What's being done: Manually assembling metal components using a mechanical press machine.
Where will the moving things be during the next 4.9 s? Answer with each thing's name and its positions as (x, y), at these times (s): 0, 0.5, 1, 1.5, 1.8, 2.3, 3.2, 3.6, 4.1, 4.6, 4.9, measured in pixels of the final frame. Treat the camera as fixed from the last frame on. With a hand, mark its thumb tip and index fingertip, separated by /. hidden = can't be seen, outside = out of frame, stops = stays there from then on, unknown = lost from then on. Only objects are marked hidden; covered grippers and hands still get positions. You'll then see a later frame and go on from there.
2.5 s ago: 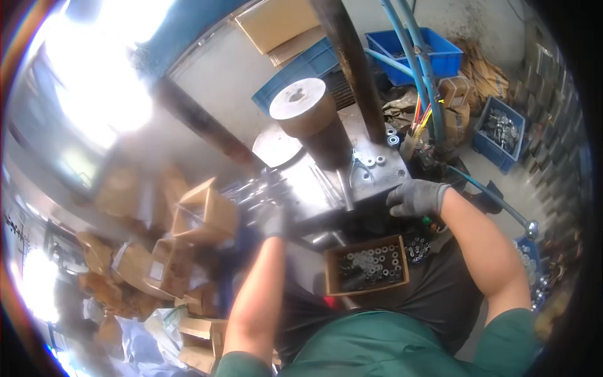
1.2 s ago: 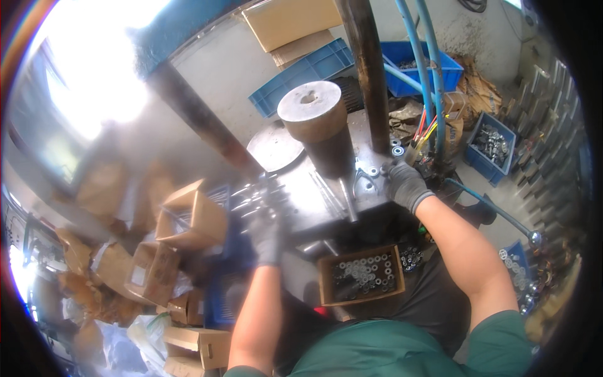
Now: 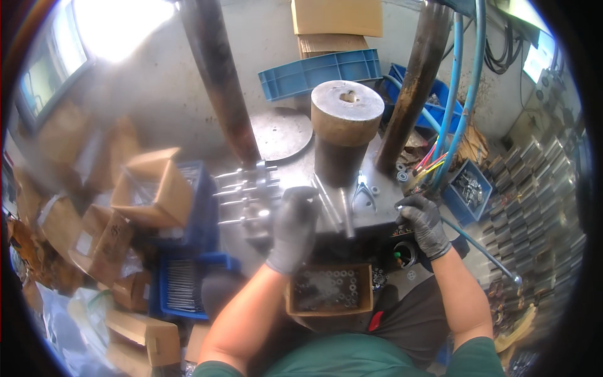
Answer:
steel shaft: (328, 202) (342, 196) (377, 235) (381, 235) (380, 240) (387, 225) (436, 247) (465, 292) (455, 328) hidden hidden
small ring bearing: (400, 206) (394, 203) (383, 213) (386, 221) (385, 223) (388, 223) hidden hidden hidden hidden hidden
left hand: (316, 200)/(313, 193) (345, 224)/(342, 221) (373, 259)/(371, 253) (376, 259)/(371, 254) (376, 261)/(371, 256) (370, 248)/(365, 234) (327, 246)/(332, 222) (327, 236)/(328, 219) (302, 187)/(297, 185) (305, 193)/(299, 188) (314, 201)/(306, 190)
right hand: (404, 209)/(400, 207) (403, 205)/(399, 192) (391, 217)/(382, 207) (393, 211)/(380, 207) (390, 215)/(378, 213) (391, 216)/(381, 219) (436, 259)/(436, 254) (467, 301)/(464, 303) (453, 333)/(453, 321) (447, 321)/(447, 316) (445, 328)/(445, 324)

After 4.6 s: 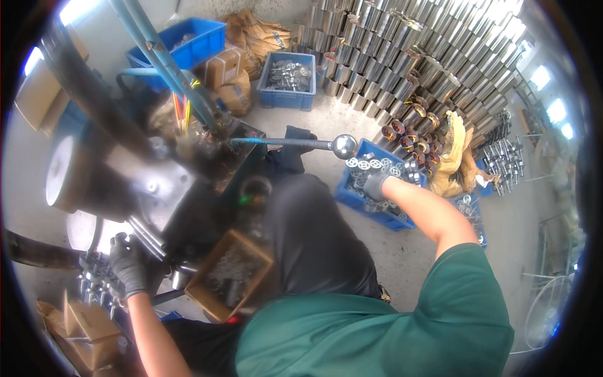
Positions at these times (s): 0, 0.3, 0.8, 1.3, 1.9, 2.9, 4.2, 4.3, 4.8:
steel pressing tube: (148, 234) (148, 234) (148, 234) (148, 234) (148, 234) (148, 234) (208, 229) (206, 227) (212, 217)
round metal rotor: hidden hidden hidden hidden (409, 193) (332, 211) (63, 153) (61, 154) (58, 161)
left hand: (131, 237)/(126, 236) (135, 239)/(126, 236) (132, 241)/(125, 239) (131, 242)/(126, 240) (135, 244)/(128, 243) (222, 261)/(217, 246) (229, 233)/(233, 229) (221, 229)/(227, 226) (210, 214)/(215, 209)
right hand: (370, 195)/(367, 190) (374, 202)/(372, 198) (372, 212)/(372, 206) (385, 197)/(383, 203) (418, 183)/(407, 183) (344, 241)/(320, 181) (84, 143)/(73, 126) (77, 148)/(72, 130) (70, 150)/(73, 131)

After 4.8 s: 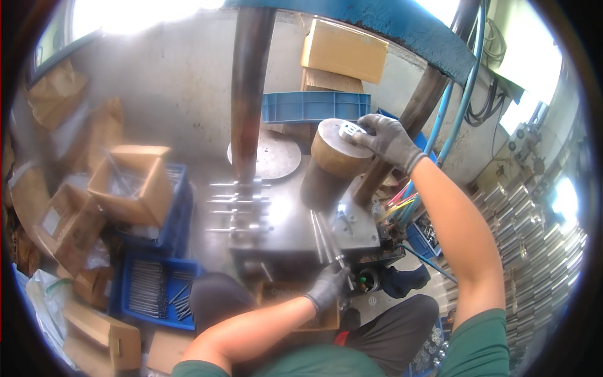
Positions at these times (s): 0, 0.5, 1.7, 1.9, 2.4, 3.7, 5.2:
press lever with ball knob: (436, 268) (427, 263) (431, 232) (434, 240) (424, 263) (419, 278) (438, 242)
steel pressing tube: (343, 268) (339, 243) (303, 55) (312, 56) (329, 60) (330, 63) (334, 67)
left hand: (349, 266)/(349, 266) (342, 282)/(342, 270) (331, 100)/(328, 89) (336, 103)/(334, 92) (342, 107)/(339, 90) (341, 109)/(342, 109) (339, 118)/(343, 113)
right hand: (353, 137)/(357, 127) (446, 270)/(447, 261) (456, 196)/(460, 192) (460, 212)/(466, 202) (439, 293)/(443, 277) (429, 318)/(435, 319) (472, 215)/(477, 202)

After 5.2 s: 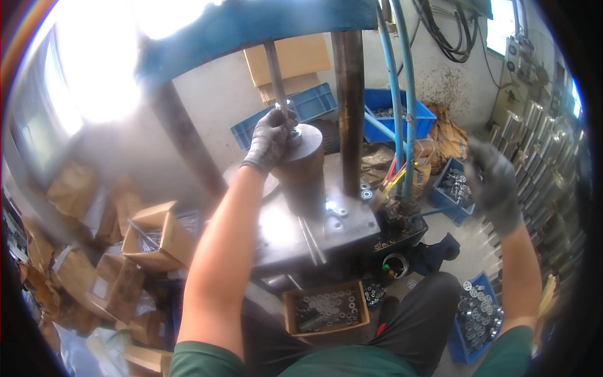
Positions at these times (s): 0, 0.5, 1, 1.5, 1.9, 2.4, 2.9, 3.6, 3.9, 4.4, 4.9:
press lever with ball knob: (443, 208) (445, 226) (441, 238) (443, 250) (443, 249) (443, 252) (439, 239) (440, 250) stops
left hand: (290, 123)/(292, 117) (288, 119)/(289, 114) (292, 119)/(289, 115) (292, 120)/(290, 113) (290, 121)/(288, 116) (292, 120)/(290, 117) (292, 114)/(287, 113) (281, 102)/(285, 104) (285, 103)/(288, 108) (285, 107)/(287, 109) (287, 110)/(289, 111)
right hand: (467, 167)/(467, 148) (473, 217)/(471, 197) (462, 270)/(460, 251) (458, 294)/(460, 286) (459, 290)/(460, 282) (457, 294)/(459, 287) (465, 262)/(466, 249) (457, 297)/(460, 284) (454, 302)/(458, 296) (456, 304)/(457, 297) (459, 297)/(456, 286)

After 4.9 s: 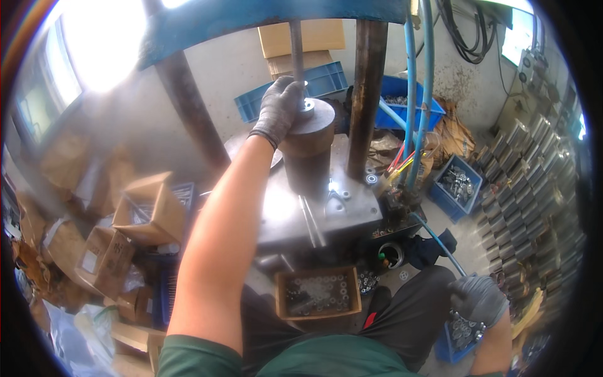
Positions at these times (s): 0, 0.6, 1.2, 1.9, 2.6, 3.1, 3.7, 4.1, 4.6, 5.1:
press lever with ball knob: (443, 247) (444, 246) (459, 193) (458, 192) (452, 234) (448, 232) (447, 233) (444, 234) (457, 239) (457, 239)
steel pressing tube: (297, 51) (296, 53) (294, 52) (354, 154) (344, 291) (319, 215) stops
steel shaft: hidden hidden hidden hidden (339, 259) (334, 272) (230, 224) (226, 220) (224, 229) (224, 229)
round metal rotor: (307, 107) (306, 108) (305, 107) (329, 203) (343, 273) (337, 293) (245, 225) (239, 218) (236, 226) (236, 226)
left hand: (300, 83)/(302, 84) (302, 85)/(299, 84) (301, 82)/(301, 79) (330, 159)/(336, 144) (333, 243)/(342, 248) (338, 258)/(342, 266) (224, 219)/(229, 224) (218, 230)/(222, 227) (230, 219)/(232, 221) (327, 248)/(322, 231)
right hand: (456, 295)/(454, 284) (457, 291)/(456, 280) (485, 134)/(485, 126) (470, 137)/(472, 137) (478, 236)/(480, 227) (475, 239)/(477, 225) (476, 242)/(478, 228) (473, 243)/(475, 229) (374, 207)/(364, 199) (358, 201)/(360, 199)

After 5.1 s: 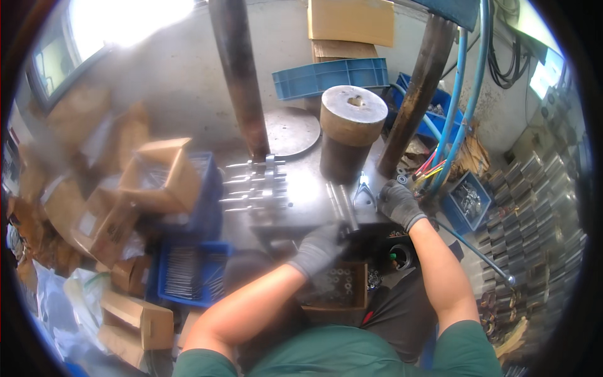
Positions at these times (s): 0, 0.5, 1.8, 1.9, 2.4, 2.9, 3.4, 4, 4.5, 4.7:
steel shaft: (340, 205) (340, 205) (370, 217) (369, 220) (372, 225) (373, 227) (405, 189) (431, 278) hidden hidden
small ring bearing: (401, 179) (401, 181) (383, 198) (380, 200) (382, 208) (381, 214) hidden hidden hidden hidden
left hand: (349, 241)/(345, 224) (317, 205)/(316, 196) (367, 244)/(364, 231) (366, 243)/(364, 231) (367, 250)/(364, 239) (375, 247)/(376, 219) (361, 243)/(362, 231) (334, 275)/(341, 262) (305, 287)/(313, 279) (316, 276)/(322, 267)
right hand: (381, 199)/(383, 197) (393, 192)/(394, 188) (390, 193)/(381, 189) (386, 194)/(373, 197) (385, 201)/(370, 202) (384, 210)/(368, 208) (396, 187)/(395, 183) (427, 282)/(424, 286) (436, 339)/(441, 335) (443, 335)/(447, 330)

